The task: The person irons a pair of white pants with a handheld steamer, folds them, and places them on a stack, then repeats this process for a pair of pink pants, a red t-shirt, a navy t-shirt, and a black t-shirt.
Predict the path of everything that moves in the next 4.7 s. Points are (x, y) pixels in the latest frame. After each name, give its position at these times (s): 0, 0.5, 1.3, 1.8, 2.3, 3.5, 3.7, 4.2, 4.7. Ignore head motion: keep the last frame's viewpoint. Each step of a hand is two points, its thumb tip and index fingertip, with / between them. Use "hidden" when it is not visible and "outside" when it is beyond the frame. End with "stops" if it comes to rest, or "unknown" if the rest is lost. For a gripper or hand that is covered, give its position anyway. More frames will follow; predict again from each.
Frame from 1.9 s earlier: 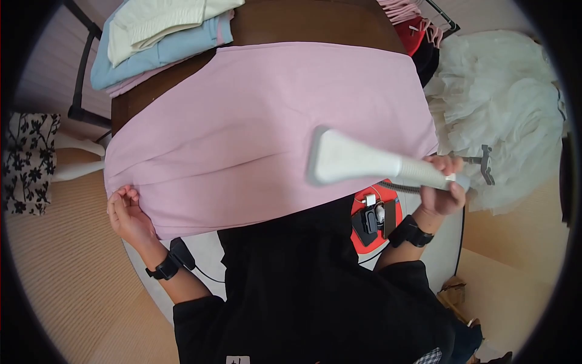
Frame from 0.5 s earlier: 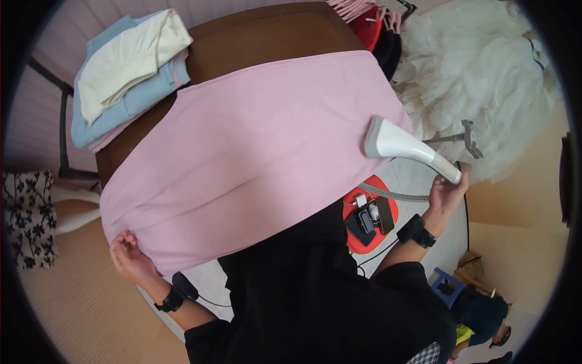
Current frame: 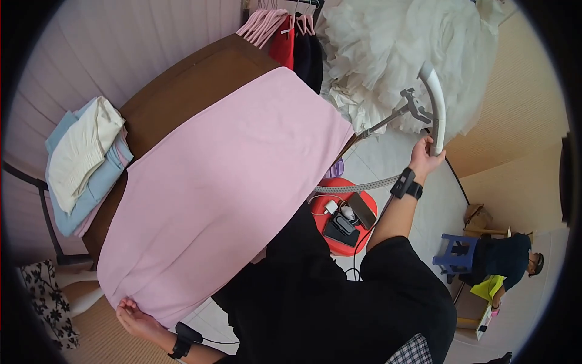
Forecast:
white handheld steamer: (436, 102) (423, 96) (414, 112) stops
pink pants: (223, 187) (223, 187) (223, 187) (223, 187) (223, 187) (224, 206) stops
left hand: (118, 309)/(122, 301) (118, 308)/(121, 301) (120, 308)/(123, 302) (121, 295)/(121, 289) (132, 178)/(126, 173) (144, 197)/(135, 183) (144, 198)/(141, 187) (128, 199)/(127, 197) (128, 199)/(130, 198)
right hand: (445, 152)/(440, 140) (437, 141)/(434, 132) (375, 145)/(372, 147) (295, 151)/(290, 150) (300, 149)/(293, 148) (232, 100)/(213, 91) (213, 113)/(197, 104) (284, 80)/(281, 76) (315, 72)/(313, 67)

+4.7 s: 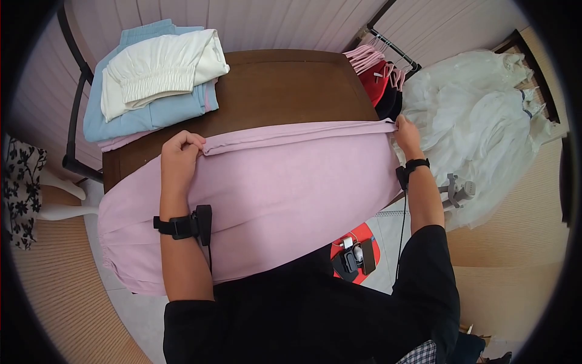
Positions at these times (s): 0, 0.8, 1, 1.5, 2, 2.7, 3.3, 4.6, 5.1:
left hand: (196, 146)/(200, 146) (197, 144)/(203, 144) (197, 145)/(203, 144) (195, 143)/(202, 144) (198, 142)/(204, 138) (204, 155)/(207, 149) (177, 151)/(181, 139) (167, 252)/(156, 232) (162, 249)/(157, 233)
right hand: (398, 127)/(398, 123) (385, 124)/(378, 115) (382, 117)/(378, 113) (399, 114)/(399, 110) (403, 142)/(401, 137) (390, 127)/(385, 122) (350, 143)/(336, 119) (380, 135)/(379, 128) (395, 172)/(383, 177)

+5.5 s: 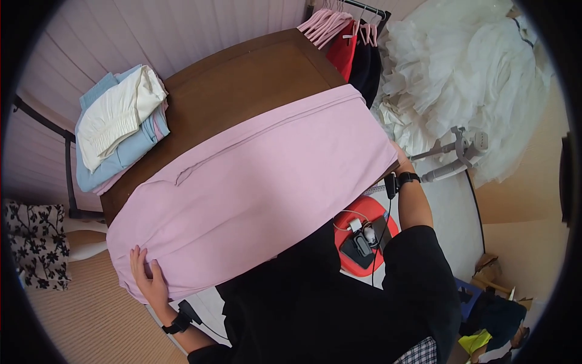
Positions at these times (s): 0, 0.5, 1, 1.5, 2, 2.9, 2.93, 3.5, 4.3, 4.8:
pink pants: (247, 193) (247, 193) (247, 193) (247, 193) (258, 199) (257, 195) (256, 195) (239, 198) stops
right hand: (383, 135)/(371, 136) (379, 93)/(367, 103) (356, 96)/(343, 103) (357, 109)/(345, 114) (369, 96)/(358, 98) (385, 75)/(387, 72) (384, 74)/(386, 71) (323, 111)/(308, 88) (377, 142)/(379, 133) (331, 104)/(310, 93)

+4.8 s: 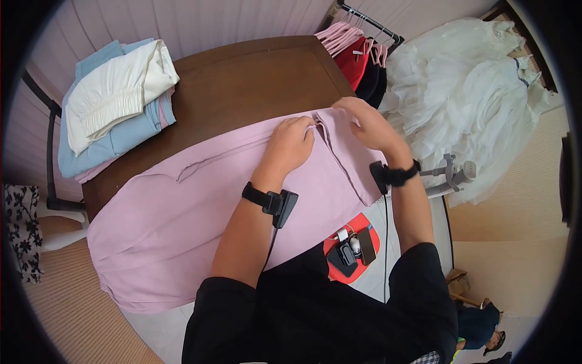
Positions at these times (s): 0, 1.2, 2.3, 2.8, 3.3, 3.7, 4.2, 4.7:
pink pants: (236, 200) (241, 196) (275, 191) (270, 195) (274, 197) (276, 204) (244, 211) (224, 210)
left hand: (310, 132)/(311, 123) (325, 128)/(312, 115) (322, 110)/(314, 114) (317, 115)/(308, 112) (318, 117)/(315, 107) (322, 124)/(320, 120) (289, 98)/(302, 117) (243, 135)/(240, 132)
right hand: (354, 121)/(337, 108) (362, 201)/(366, 182) (368, 196)/(366, 187) (364, 205)/(365, 194) (388, 183)/(391, 172) (387, 175)/(384, 150) (320, 222)/(302, 203) (311, 246)/(307, 227)

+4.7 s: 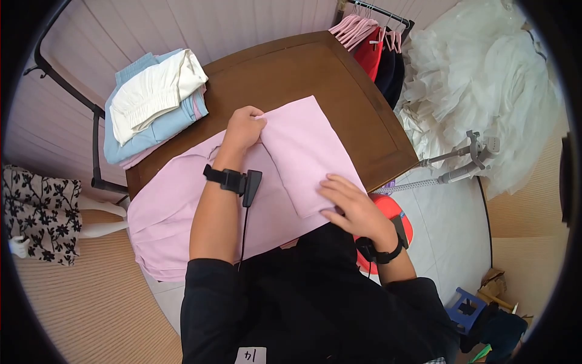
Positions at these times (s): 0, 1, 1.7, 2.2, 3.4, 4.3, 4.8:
pink pants: (255, 191) (247, 192) (264, 182) (245, 189) (249, 187) (258, 187) (249, 189)
left hand: (265, 120)/(263, 118) (276, 171)/(269, 142) (328, 147)/(321, 125) (254, 142)/(258, 140) (283, 176)/(281, 155) (302, 235)/(309, 206) (300, 241)/(305, 212)
right hand: (326, 215)/(321, 195) (337, 165)/(328, 142) (389, 142)/(372, 112) (303, 210)/(287, 183) (358, 213)/(355, 200) (361, 213)/(363, 209) (348, 189)/(348, 164)

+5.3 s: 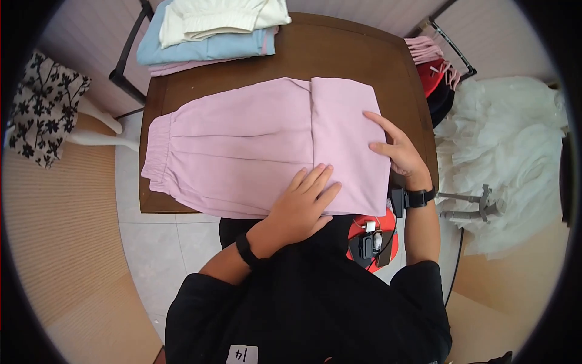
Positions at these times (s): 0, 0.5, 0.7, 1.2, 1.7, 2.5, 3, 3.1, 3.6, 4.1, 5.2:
pink pants: (268, 147) (232, 157) (229, 159) (236, 159) (256, 149) (295, 149) (305, 167) (309, 164) (306, 164) (257, 108) outside
left hand: (329, 216)/(338, 184) (292, 206)/(296, 178) (251, 204)/(261, 187) (245, 206)/(243, 184) (172, 148)/(157, 142) (290, 212)/(306, 179) (280, 149)/(288, 151) (289, 162)/(295, 156) (292, 170)/(296, 157) (235, 113)/(236, 91) outside
right hand: (372, 147)/(366, 115) (303, 149)/(295, 98) (297, 139)/(289, 107) (278, 113)/(292, 77) (320, 154)/(330, 120) (342, 162)/(346, 135) (343, 185)/(344, 145) (350, 181)/(349, 142) (352, 181)/(351, 140) (358, 168)/(356, 137) (360, 166)/(357, 140)

